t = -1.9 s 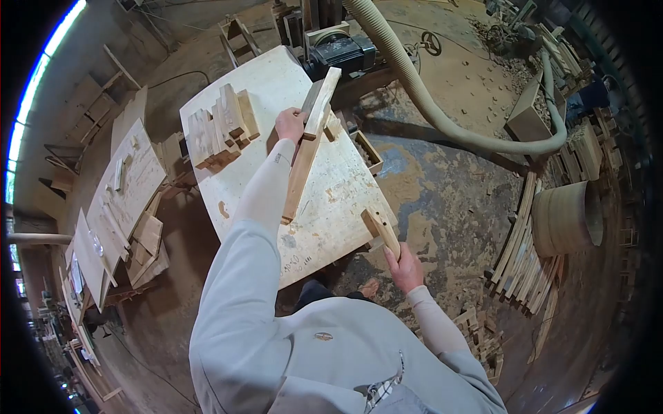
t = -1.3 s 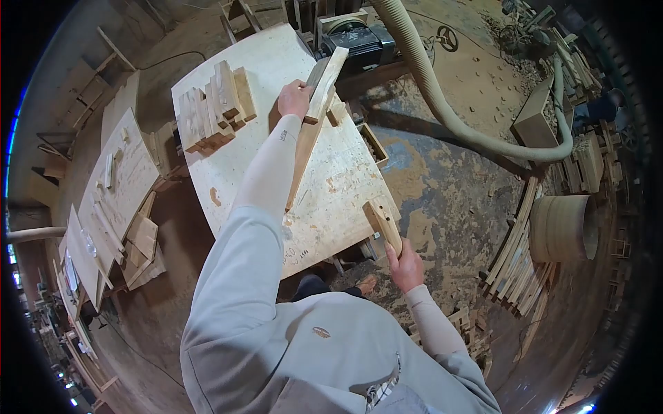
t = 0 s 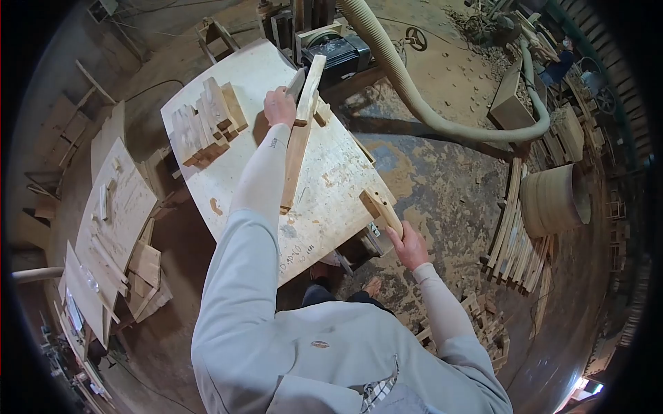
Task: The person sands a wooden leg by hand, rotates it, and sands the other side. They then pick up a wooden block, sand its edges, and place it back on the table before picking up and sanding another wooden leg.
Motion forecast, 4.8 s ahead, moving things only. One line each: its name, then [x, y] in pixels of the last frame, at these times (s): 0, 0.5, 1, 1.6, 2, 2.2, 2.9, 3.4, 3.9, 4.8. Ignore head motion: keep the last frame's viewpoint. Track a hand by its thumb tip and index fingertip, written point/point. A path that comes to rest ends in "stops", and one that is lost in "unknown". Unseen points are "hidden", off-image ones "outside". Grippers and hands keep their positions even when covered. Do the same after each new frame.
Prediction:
white sliding saw table: [277, 162] [282, 151] [280, 144] [283, 152] [282, 159] [279, 158] [276, 151] [280, 141] [282, 142] [272, 152]
left hand: [290, 95]/[286, 88] [291, 102]/[288, 105] [296, 87]/[292, 90] [296, 82]/[292, 85] [295, 80]/[291, 83] [296, 81]/[292, 84] [291, 87]/[285, 83] [296, 84]/[293, 88] unknown

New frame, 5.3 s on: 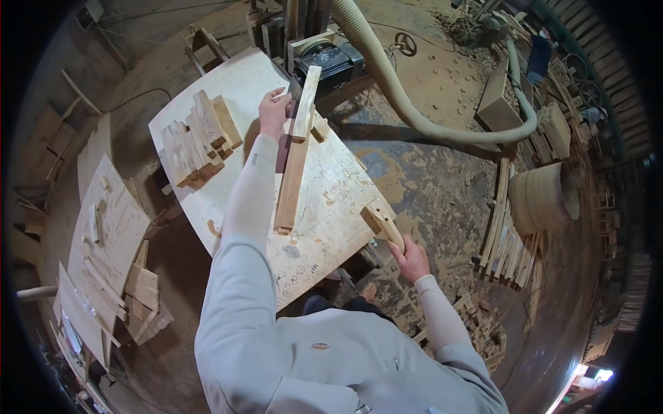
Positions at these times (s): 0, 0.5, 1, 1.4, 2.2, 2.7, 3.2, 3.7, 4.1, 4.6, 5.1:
short dark wooden block: [293, 90] [346, 148] [411, 213] [459, 243] hidden hidden hidden hidden hidden hidden hidden
light wooden block: [227, 121] [227, 121] [227, 121] [227, 121] [227, 121] [227, 121] [227, 121] [227, 121] [225, 128] [245, 136] [289, 114]
turned wooden leg handle: [388, 229] [396, 232] [418, 253] [438, 275] [432, 276] [428, 276] [417, 271] [401, 249] [394, 244] stops
white sliding saw table: [269, 176] [292, 192] [318, 197] [348, 198] [366, 207] [358, 203] [333, 213] [285, 209] [264, 207] [263, 197] [267, 188]
left hand: [289, 96]/[282, 91] [338, 157]/[340, 148] [405, 221]/[405, 213] [434, 245]/[433, 236] [440, 251]/[437, 246] [435, 249]/[432, 244] [427, 255]/[426, 246] [305, 182]/[296, 169] [261, 159]/[242, 145] [267, 146]/[252, 130] [287, 120]/[281, 105]
right hand: [391, 244]/[400, 245] [398, 246]/[404, 242] [427, 242]/[427, 229] [464, 240]/[460, 235] [503, 249]/[498, 244] [469, 242]/[469, 240] [444, 275]/[441, 273] [408, 275]/[412, 258] [403, 267]/[414, 252] [398, 262]/[411, 253] [397, 261]/[411, 254]

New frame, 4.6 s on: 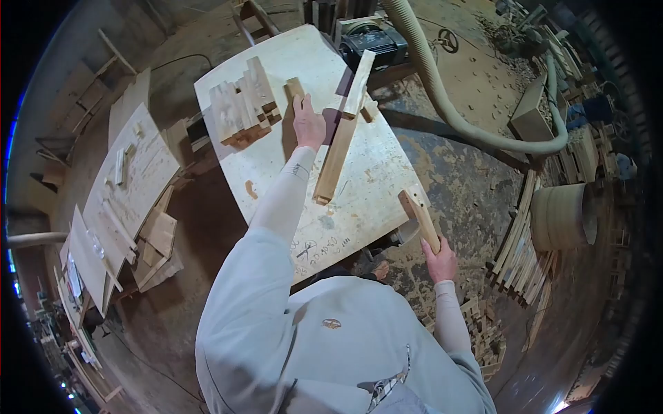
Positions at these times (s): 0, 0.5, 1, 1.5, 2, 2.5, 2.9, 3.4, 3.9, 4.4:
light wooden block: [297, 99] [342, 85] [342, 83] [342, 80] [336, 75] [331, 75] [327, 72] [331, 82] [334, 76] [334, 68]
turned wooden leg handle: [424, 220] [424, 218] [423, 218] [421, 217] [413, 211] [412, 211] [412, 209] [413, 208] [412, 209] [407, 205]
white sliding saw table: [313, 157] [317, 150] [322, 148] [332, 145] [325, 149] [318, 146] [309, 141] [317, 137] stops
left hand: [319, 112]/[307, 94] [341, 91]/[337, 75] [342, 98]/[341, 87] [344, 96]/[342, 86] [336, 92]/[335, 82] [331, 89]/[326, 78] [323, 87]/[323, 71] [328, 94]/[321, 93] [336, 84]/[328, 83] [336, 78]/[327, 78]
right hand: [424, 241]/[436, 236] [424, 241]/[436, 237] [421, 239]/[432, 236] [419, 239]/[430, 238] [412, 230]/[422, 229] [408, 229]/[418, 229] [409, 229]/[420, 228] [411, 231]/[421, 231] [411, 232]/[421, 232] [406, 227]/[416, 227]

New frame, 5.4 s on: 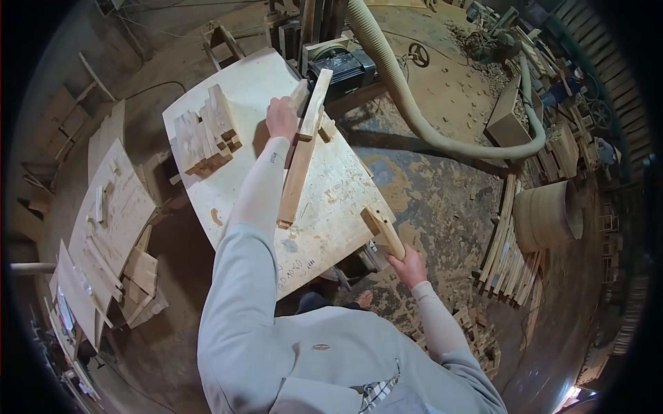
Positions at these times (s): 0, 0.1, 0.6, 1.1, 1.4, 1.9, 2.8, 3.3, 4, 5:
light wooden block: [297, 97] [295, 97] [304, 100] [306, 96] [306, 94] [298, 97] [303, 98] [306, 111] [314, 102] [286, 69]
turned wooden leg handle: [387, 234] [387, 233] [388, 235] [385, 235] [384, 233] [384, 233] [389, 240] [387, 243] [389, 244] [356, 185]
white sliding saw table: [276, 172] [274, 172] [277, 171] [279, 172] [281, 169] [289, 171] [290, 165] [280, 178] [282, 175] [261, 127]
left hand: [295, 108]/[290, 101] [294, 108]/[289, 102] [301, 108]/[296, 111] [302, 103]/[297, 105] [303, 101]/[297, 103] [298, 99]/[292, 100] [302, 102]/[297, 98] [299, 116]/[295, 116] [310, 105]/[305, 109] [284, 68]/[281, 71]
right hand: [387, 255]/[398, 253] [387, 254]/[399, 254] [388, 256]/[401, 256] [387, 255]/[398, 255] [385, 254]/[396, 254] [383, 254]/[395, 249] [391, 261]/[399, 258] [385, 263]/[397, 262] [389, 264]/[400, 263] [355, 204]/[368, 207]

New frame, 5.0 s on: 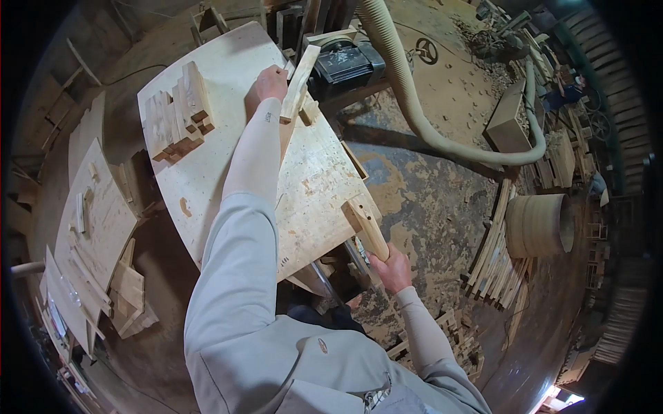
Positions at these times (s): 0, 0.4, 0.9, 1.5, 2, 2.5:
light wooden block: [288, 70] [292, 86] [393, 182] hidden hidden hidden
turned wooden leg handle: [371, 230] [380, 243] [388, 263] [403, 299] [396, 292] [402, 298]
white sliding saw table: [257, 153] [258, 168] [289, 198] [362, 268] [380, 265] [394, 257]
left hand: [286, 70]/[282, 73] [291, 87]/[286, 90] [405, 215]/[405, 205] [427, 269]/[421, 260] [423, 263]/[414, 255] [424, 266]/[417, 261]
right hand: [369, 255]/[382, 253] [378, 268]/[391, 267] [388, 285]/[397, 278] [435, 352]/[431, 354] [386, 379]/[380, 380] [433, 368]/[426, 371]

